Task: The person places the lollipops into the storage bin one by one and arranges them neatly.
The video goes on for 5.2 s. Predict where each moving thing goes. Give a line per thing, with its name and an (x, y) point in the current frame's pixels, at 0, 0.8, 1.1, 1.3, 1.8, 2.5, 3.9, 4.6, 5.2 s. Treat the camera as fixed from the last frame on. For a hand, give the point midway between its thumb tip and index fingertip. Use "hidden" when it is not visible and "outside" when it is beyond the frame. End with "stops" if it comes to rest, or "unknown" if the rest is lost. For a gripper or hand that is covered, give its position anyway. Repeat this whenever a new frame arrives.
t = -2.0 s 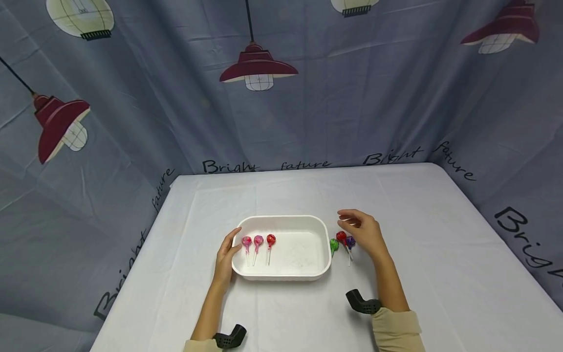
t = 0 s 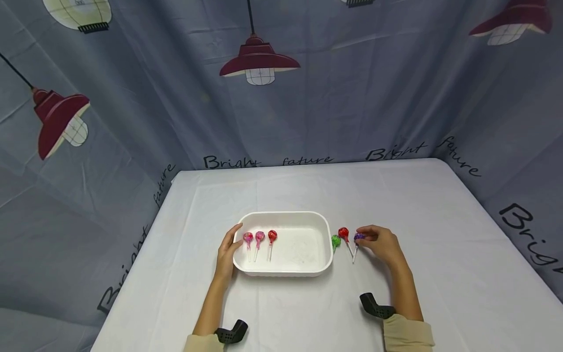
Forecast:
purple lollipop: (358, 240) (350, 228) (341, 227) (337, 227) (331, 225) (325, 224) (289, 221) (280, 227) (282, 234)
right hand: (365, 236) (356, 226) (347, 225) (343, 225) (337, 224) (331, 222) (294, 219) (285, 227) (287, 232)

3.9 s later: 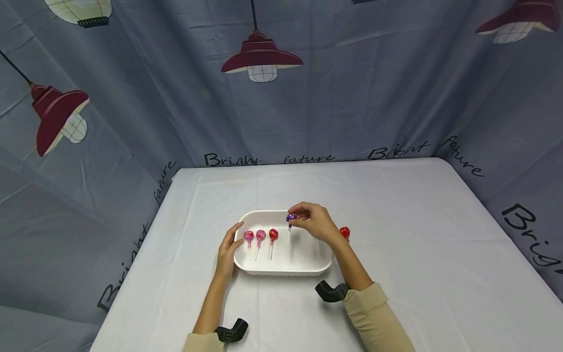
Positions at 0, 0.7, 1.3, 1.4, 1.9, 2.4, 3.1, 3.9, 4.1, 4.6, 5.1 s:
purple lollipop: (291, 220) (282, 226) (283, 233) stops
right hand: (296, 218) (287, 226) (289, 231) (290, 232) (290, 233) (290, 235) (291, 236) (297, 229) (306, 222) (340, 209) (354, 215)

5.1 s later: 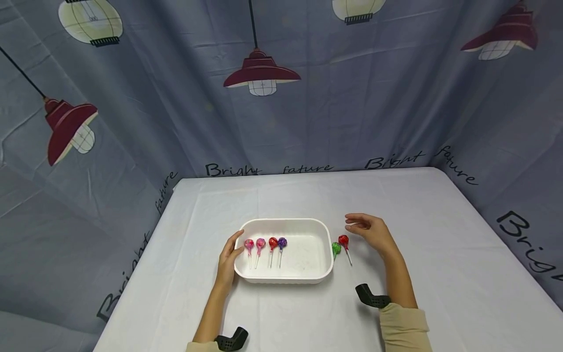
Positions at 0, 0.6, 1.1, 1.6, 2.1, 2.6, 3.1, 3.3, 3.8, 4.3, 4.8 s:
red lollipop: (344, 242) (344, 242) (344, 243) (346, 244) (352, 242) (349, 236) (332, 227) (326, 224) (316, 226) (308, 228) (296, 232)
right hand: (352, 221) (352, 236) (351, 239) (352, 241) (357, 240) (355, 233) (339, 223) (333, 220) (322, 222) (313, 225) (301, 229)

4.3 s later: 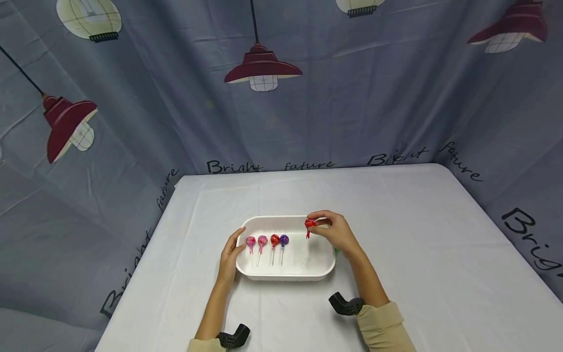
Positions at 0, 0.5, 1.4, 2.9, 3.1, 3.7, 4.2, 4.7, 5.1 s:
red lollipop: (310, 226) (298, 229) (292, 234) (294, 241) stops
right hand: (315, 223) (303, 227) (299, 233) (300, 239) (300, 240) (305, 232) (328, 218) (351, 226) (342, 240)

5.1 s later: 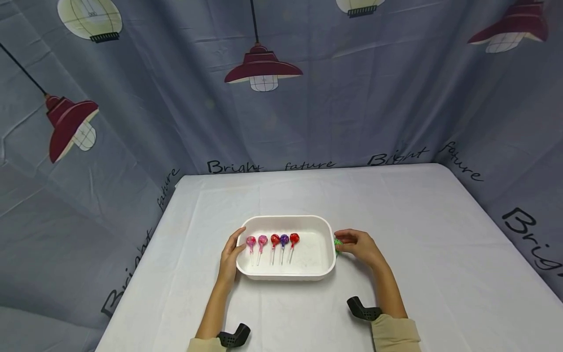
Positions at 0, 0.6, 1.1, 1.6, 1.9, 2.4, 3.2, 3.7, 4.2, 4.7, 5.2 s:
green lollipop: (338, 244) (339, 245) (344, 245) (352, 237) (347, 231) (322, 224) (301, 231) (302, 236) stops
right hand: (342, 240) (343, 243) (348, 242) (355, 235) (351, 230) (326, 224) (305, 229) (306, 234) stops

